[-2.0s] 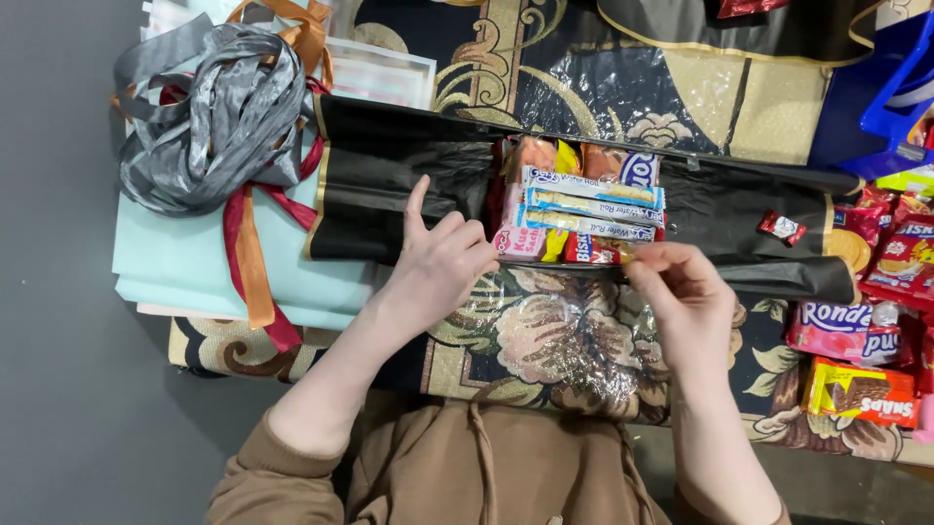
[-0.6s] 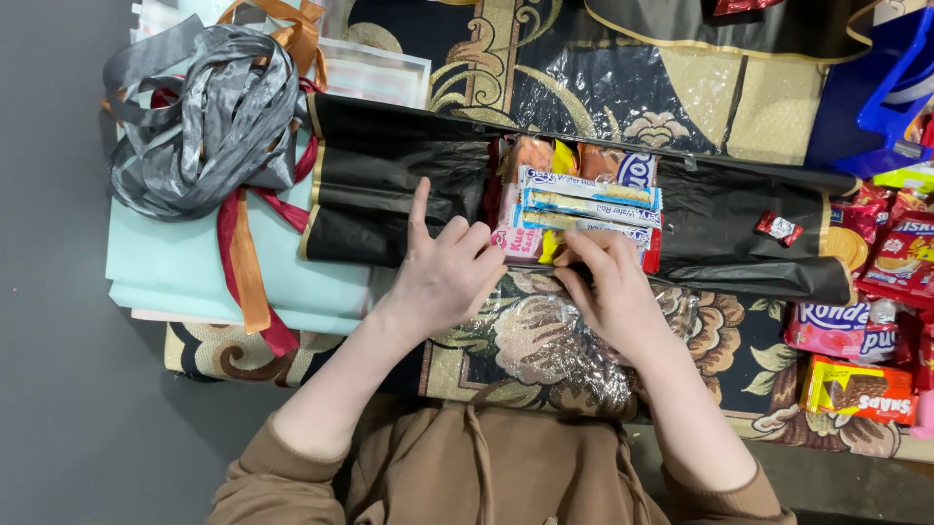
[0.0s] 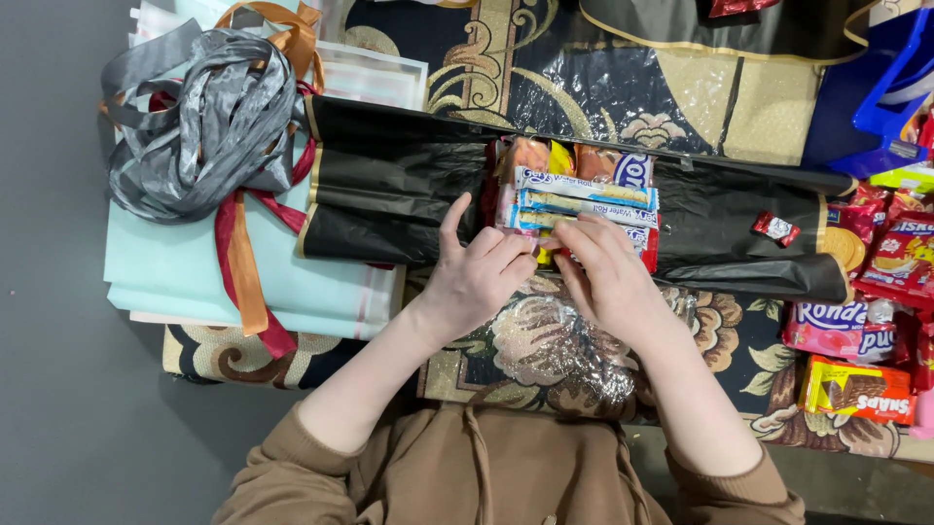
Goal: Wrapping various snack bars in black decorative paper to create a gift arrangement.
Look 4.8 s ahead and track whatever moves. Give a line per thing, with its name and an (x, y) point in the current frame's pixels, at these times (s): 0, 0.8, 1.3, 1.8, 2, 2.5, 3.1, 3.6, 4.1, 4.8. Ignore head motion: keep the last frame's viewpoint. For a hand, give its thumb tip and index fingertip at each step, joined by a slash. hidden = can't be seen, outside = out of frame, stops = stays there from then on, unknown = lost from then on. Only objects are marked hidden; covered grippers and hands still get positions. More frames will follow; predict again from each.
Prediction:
left hand: (531, 252)/(524, 265) (536, 258)/(531, 272) (534, 253)/(533, 269) (537, 249)/(539, 266) (537, 249)/(542, 262) (550, 263)/(548, 257) (544, 256)/(547, 257) (532, 246)/(542, 253) (531, 258)/(553, 250) (529, 260)/(556, 248)
right hand: (561, 255)/(558, 218) (617, 255)/(634, 213) (578, 296)/(562, 259) (575, 283)/(580, 261) (574, 284)/(576, 270) (572, 280)/(573, 267) (557, 271)/(563, 258) (555, 263)/(563, 266) (635, 252)/(634, 241) outside/(927, 153)

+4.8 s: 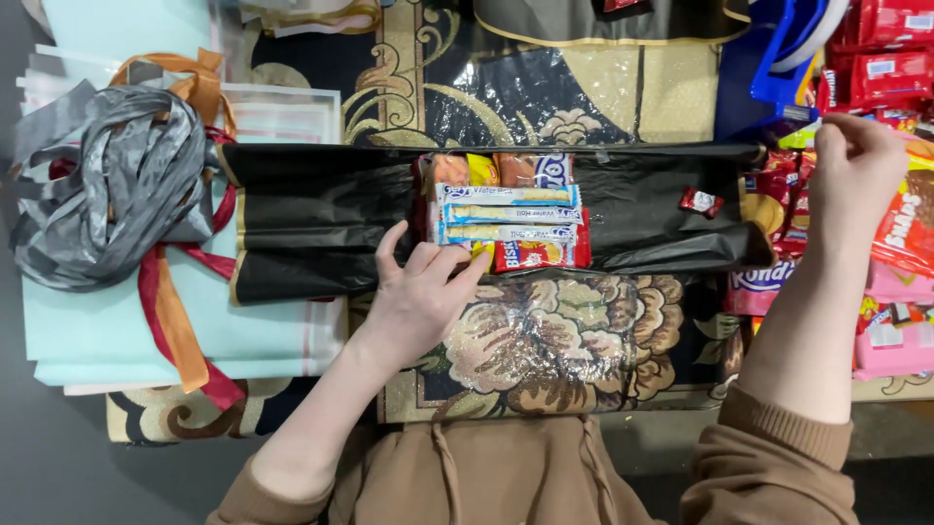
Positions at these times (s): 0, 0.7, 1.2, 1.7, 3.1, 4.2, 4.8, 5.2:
left hand: (460, 273)/(483, 257) (457, 263)/(466, 264) (443, 275)/(447, 272) (434, 258)/(428, 256) (421, 288)/(421, 273) stops
right hand: (831, 133)/(818, 117) (554, 246)/(538, 242) (483, 257)/(479, 265) (487, 255)/(481, 266) (649, 200)/(640, 188) (794, 131)/(795, 138) (816, 133)/(813, 134) (536, 270)/(513, 251)

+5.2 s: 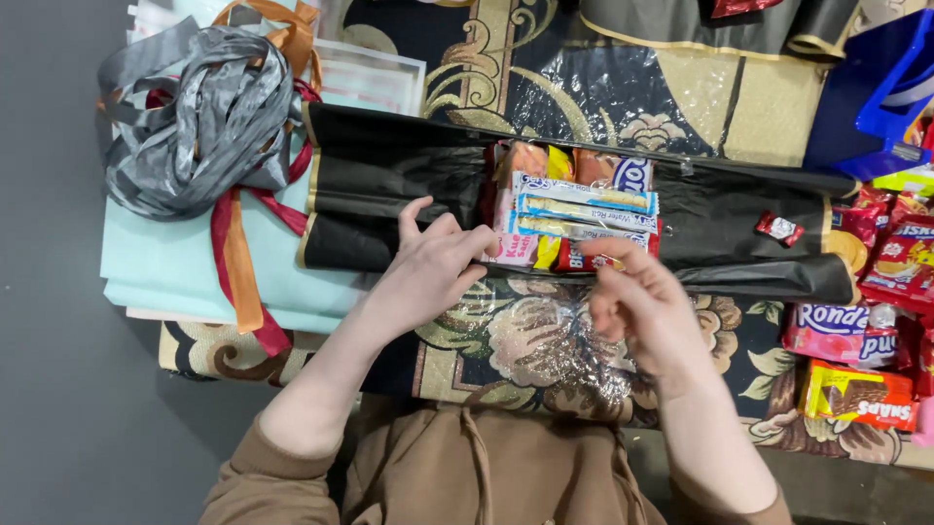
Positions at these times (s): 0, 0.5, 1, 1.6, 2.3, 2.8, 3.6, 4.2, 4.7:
left hand: (482, 272)/(487, 257) (484, 267)/(486, 257) (482, 251)/(493, 259) stops
right hand: (609, 269)/(587, 246) (529, 287)/(510, 259) (532, 286)/(518, 256) (526, 288)/(512, 253) (532, 298)/(514, 265) (536, 303)/(513, 272) (537, 289)/(519, 255) (527, 301)/(511, 268) (525, 299)/(511, 264)

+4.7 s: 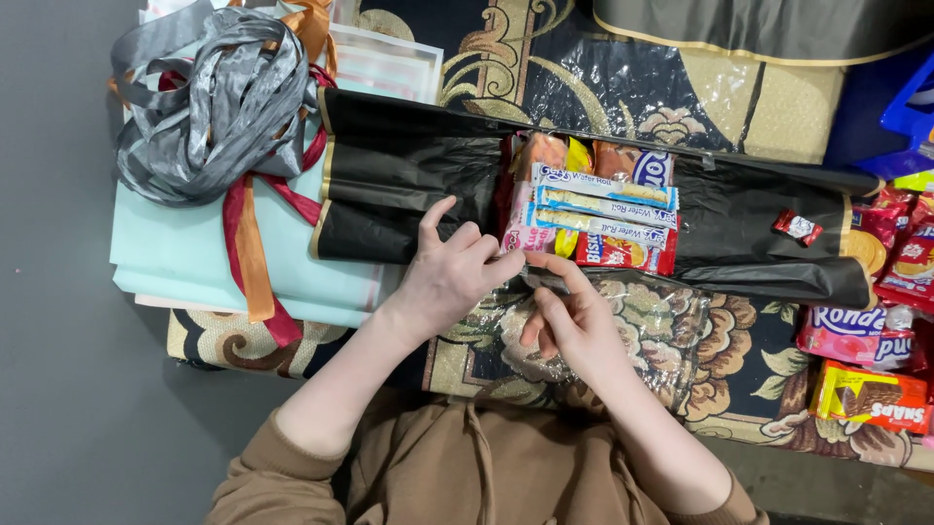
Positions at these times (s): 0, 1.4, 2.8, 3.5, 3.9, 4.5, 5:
left hand: (494, 241)/(514, 255) (500, 258)/(505, 255) (540, 208)/(548, 180) (481, 135)/(495, 124) (481, 125)/(502, 112) (516, 155)/(531, 131) (561, 227)/(575, 173)
right hand: (539, 295)/(526, 259) (538, 277)/(539, 259) (625, 235)/(627, 201) (705, 170)/(702, 136) (720, 158)/(698, 134) (720, 158)/(710, 124) (626, 215)/(619, 176)

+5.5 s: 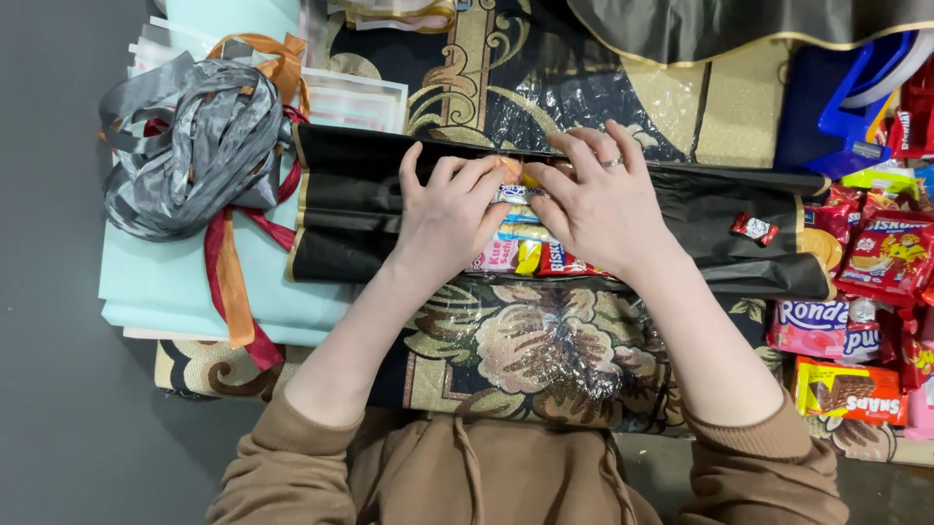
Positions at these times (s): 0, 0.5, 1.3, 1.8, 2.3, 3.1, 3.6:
left hand: (508, 205)/(505, 172) (505, 198)/(499, 155) (510, 281)/(533, 269) (516, 344)/(532, 325) (487, 290)/(485, 269) (570, 296)/(597, 171) (570, 315)/(612, 179)
right hand: (531, 196)/(533, 169) (566, 166)/(548, 145) (730, 240)/(733, 212) (913, 180)/(915, 163) (617, 284)/(625, 269) (687, 131)/(712, 127) (671, 141)/(675, 144)

